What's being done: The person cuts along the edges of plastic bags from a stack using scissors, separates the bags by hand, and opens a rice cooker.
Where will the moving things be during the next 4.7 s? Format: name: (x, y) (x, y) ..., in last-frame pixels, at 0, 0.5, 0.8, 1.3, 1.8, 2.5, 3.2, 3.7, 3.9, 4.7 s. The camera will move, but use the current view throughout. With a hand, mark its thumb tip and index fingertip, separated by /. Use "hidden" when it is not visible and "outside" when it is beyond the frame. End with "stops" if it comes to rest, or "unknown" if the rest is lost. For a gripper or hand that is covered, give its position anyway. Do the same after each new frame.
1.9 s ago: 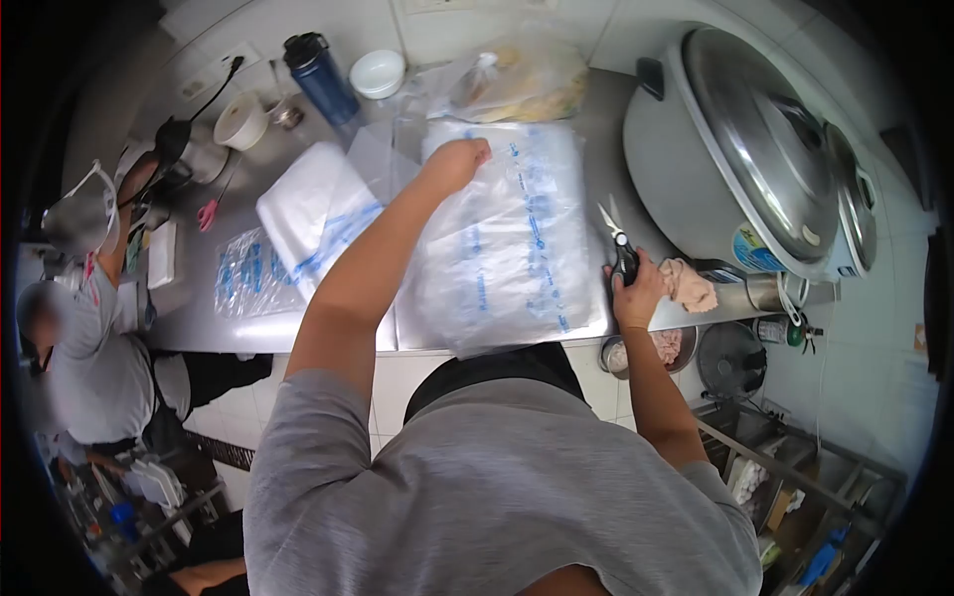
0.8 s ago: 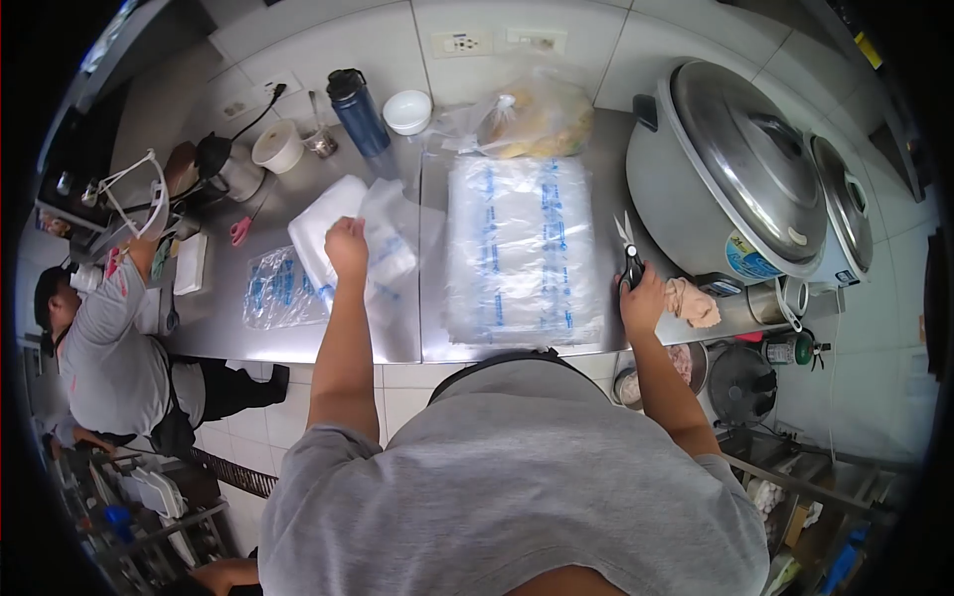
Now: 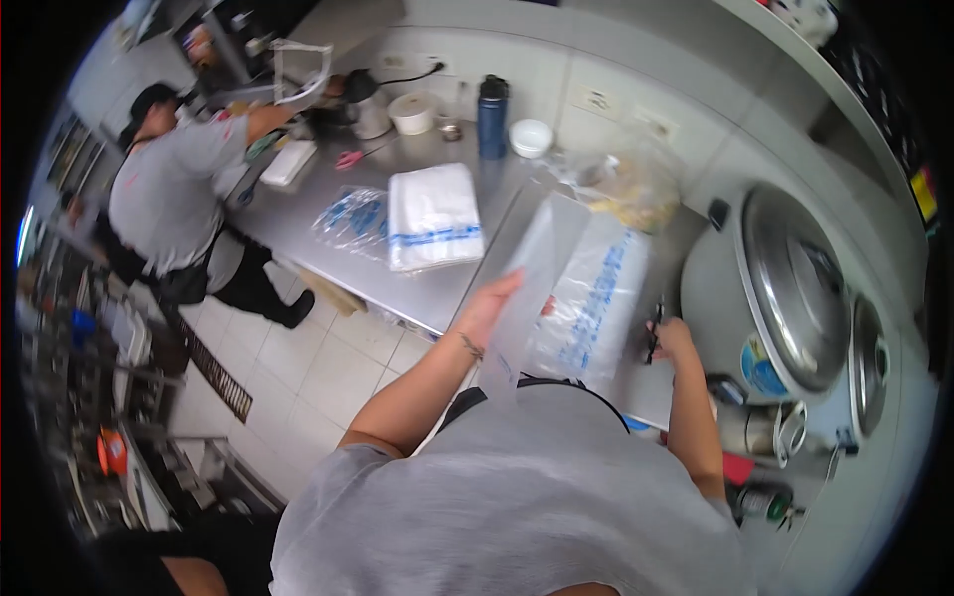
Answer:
black-handled kitchen scissors: (656, 328) (651, 322) (651, 322) (651, 322) (651, 322) (651, 322) (651, 322) (651, 322) (651, 320) (661, 384)
clear plastic bag with blue print: (525, 291) (583, 338) (630, 384) (661, 410) (608, 325) (565, 263) (561, 291) (579, 305) (601, 279) (567, 301)
left hand: (519, 272)/(542, 277) (571, 345)/(589, 355) (602, 372)/(609, 377) (662, 439)/(637, 367) (483, 253)/(536, 260) (580, 319)/(602, 291) (597, 332)/(603, 304) (554, 265)/(578, 262) (581, 295)/(615, 277) (588, 333)/(584, 328)
right hand: (647, 323)/(654, 327) (676, 389)/(688, 381) (660, 371)/(645, 372) (637, 377)/(635, 374) (683, 343)/(674, 344) (604, 321)/(596, 333) (592, 323)/(586, 334) (620, 344)/(615, 353) (640, 338)/(658, 333) (661, 403)/(645, 395)

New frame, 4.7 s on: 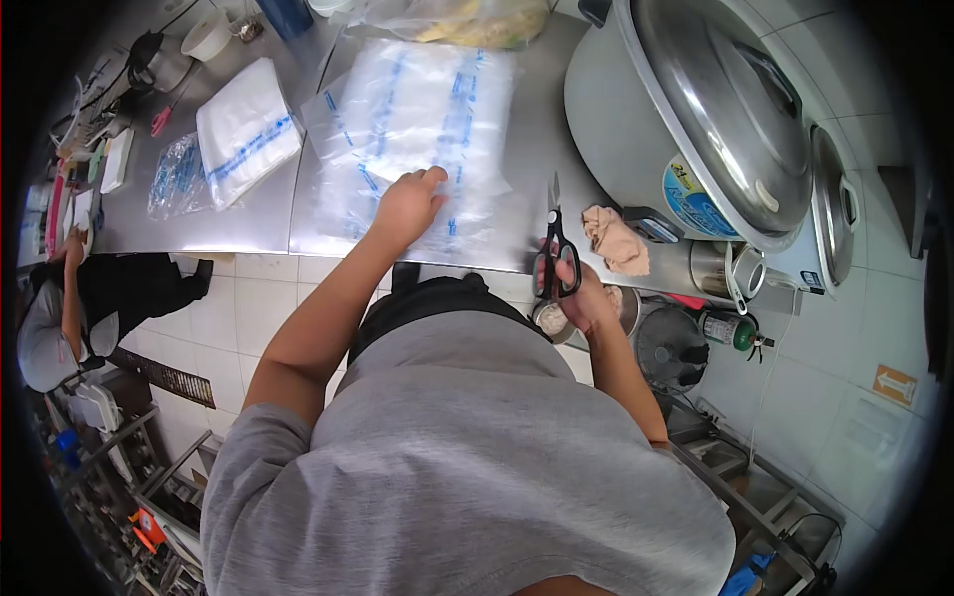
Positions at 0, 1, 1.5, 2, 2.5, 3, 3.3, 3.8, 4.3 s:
black-handled kitchen scissors: (555, 235) (525, 245) (535, 251) (541, 246) (544, 249) (550, 249) (554, 248) (538, 243) (552, 209)
clear plastic bag with blue print: (395, 164) (391, 173) (407, 177) (410, 175) (415, 174) (419, 171) (415, 174) (422, 176) (468, 160)
left hand: (442, 191)/(435, 185) (455, 200)/(451, 195) (477, 208)/(476, 204) (511, 212)/(518, 189) (510, 207)/(511, 210) (512, 209)/(515, 208) (508, 216)/(513, 214) (513, 234)/(518, 229) (509, 266)/(522, 262)
right hand: (559, 262)/(542, 249) (567, 237)/(507, 261) (580, 246)/(508, 265) (577, 246)/(523, 258) (562, 255)/(521, 261) (589, 249)/(522, 264) (594, 244)/(528, 263) (573, 247)/(510, 253) (569, 210)/(521, 217)

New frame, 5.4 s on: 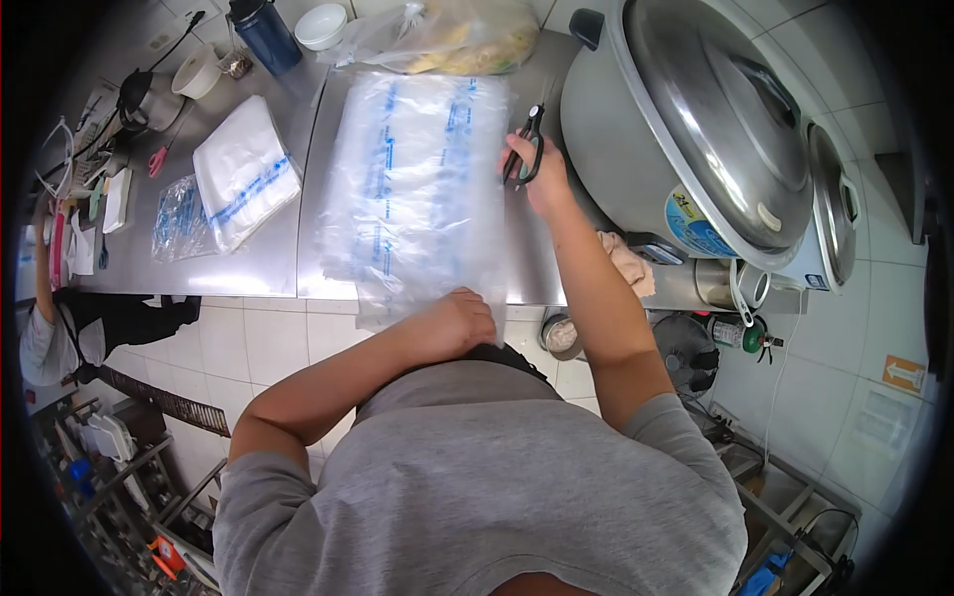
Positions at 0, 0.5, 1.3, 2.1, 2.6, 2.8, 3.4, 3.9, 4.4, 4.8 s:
black-handled kitchen scissors: (531, 131) (537, 256) (505, 268) (503, 267) (507, 257) (506, 251) (507, 257) (519, 234) (530, 177) (543, 245)
clear plastic bag with blue print: (425, 223) (352, 183) (370, 192) (371, 193) (376, 197) (377, 194) (384, 208) (414, 212) (414, 226) (373, 200)
left hand: (487, 346)/(486, 344) (397, 249)/(391, 224) (447, 213)/(437, 209) (455, 211)/(453, 208) (470, 226)/(472, 202) (475, 216)/(477, 206) (473, 228)/(480, 227) (491, 272)/(497, 269) (484, 298)/(486, 299) (405, 253)/(408, 242)
right hand: (511, 135)/(514, 136) (546, 266)/(515, 259) (522, 277)/(490, 286) (535, 264)/(486, 287) (528, 253)/(490, 272) (518, 253)/(490, 267) (505, 261)/(498, 280) (516, 231)/(505, 254) (520, 173)/(519, 195) (538, 248)/(533, 262)

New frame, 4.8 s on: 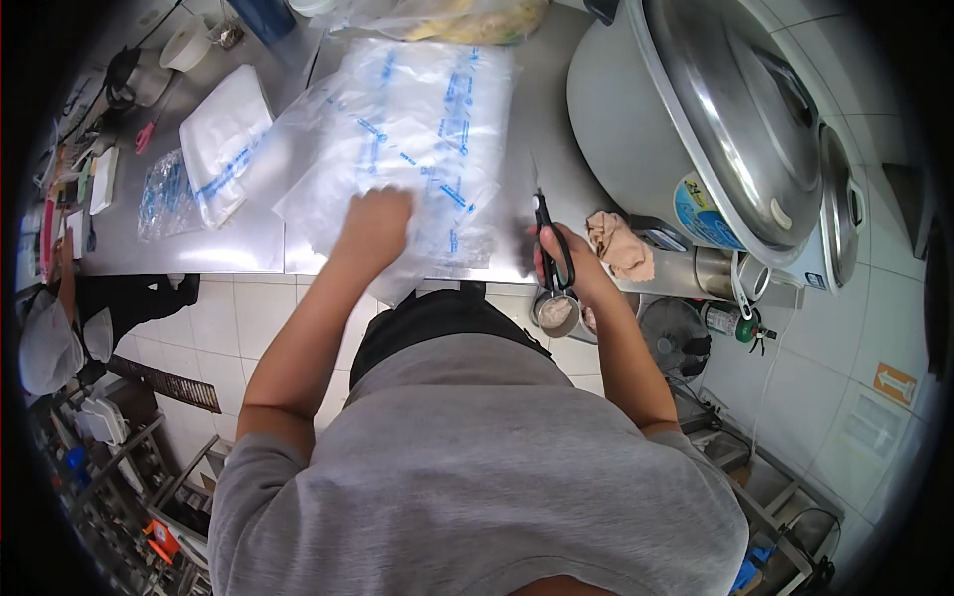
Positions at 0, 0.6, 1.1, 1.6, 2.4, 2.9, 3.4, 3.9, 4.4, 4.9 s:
black-handled kitchen scissors: (544, 223) (526, 272) (516, 278) (513, 259) (518, 253) (517, 251) (517, 238) (525, 145) (532, 172) (484, 242)
clear plastic bag with blue print: (365, 171) (384, 157) (380, 166) (383, 164) (389, 161) (390, 159) (416, 170) (436, 196) (411, 165) (430, 159)
left hand: (399, 227)/(402, 216) (452, 227)/(446, 223) (453, 222)/(444, 218) (481, 234)/(474, 195) (472, 222)/(474, 212) (471, 217)/(475, 218) (489, 257)/(492, 254) (492, 313)/(501, 311) (457, 282)/(452, 264) (493, 90)/(480, 79)
right hand: (539, 227)/(532, 241) (539, 286)/(514, 288) (523, 288)/(510, 295) (516, 274)/(505, 280) (538, 256)/(506, 275) (529, 260)/(506, 272) (539, 240)/(496, 254) (532, 140)/(507, 155) (530, 181)/(519, 189) (471, 263)/(484, 266)

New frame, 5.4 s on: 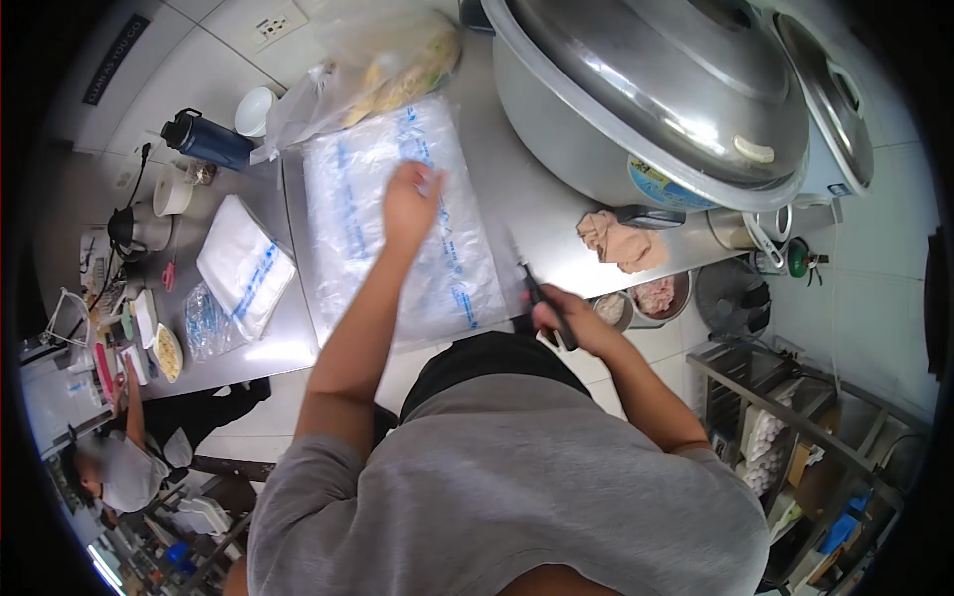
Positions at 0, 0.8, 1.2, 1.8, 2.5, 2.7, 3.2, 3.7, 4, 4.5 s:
black-handled kitchen scissors: (534, 288) (535, 256) (519, 235) (490, 206) (501, 197) (493, 195) (486, 184) (462, 156) (459, 134) (506, 186)
clear plastic bag with blue print: (417, 223) (401, 232) (400, 225) stops
left hand: (443, 178)/(426, 177) (450, 174)/(434, 173) (444, 177)/(439, 179) (440, 171)/(421, 156) (429, 164)/(413, 152) (429, 165)/(413, 155) (438, 171)/(422, 159) (441, 201)/(417, 172) (446, 202)/(413, 174) (389, 200)/(347, 179)
right hand: (530, 307)/(525, 302) (537, 276)/(525, 273) (524, 252)/(511, 256) (492, 209)/(492, 233) (515, 196)/(494, 219) (505, 198)/(491, 220) (496, 183)/(485, 209) (467, 156)/(448, 177) (456, 125)/(444, 149) (487, 207)/(514, 192)

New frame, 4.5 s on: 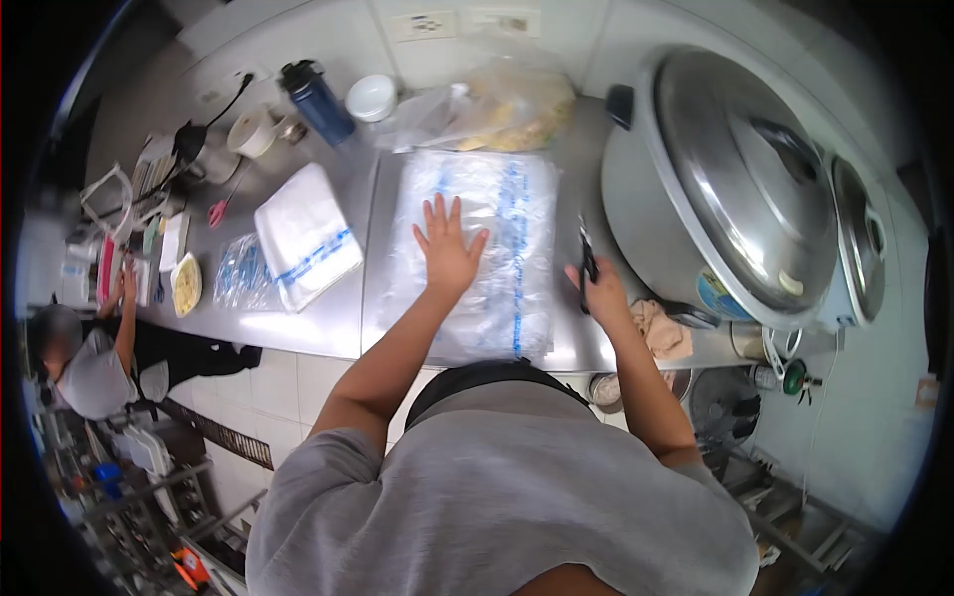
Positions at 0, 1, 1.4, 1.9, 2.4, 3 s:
left hand: (486, 233)/(452, 200) (329, 262)/(328, 259) (332, 281)/(328, 268) unknown

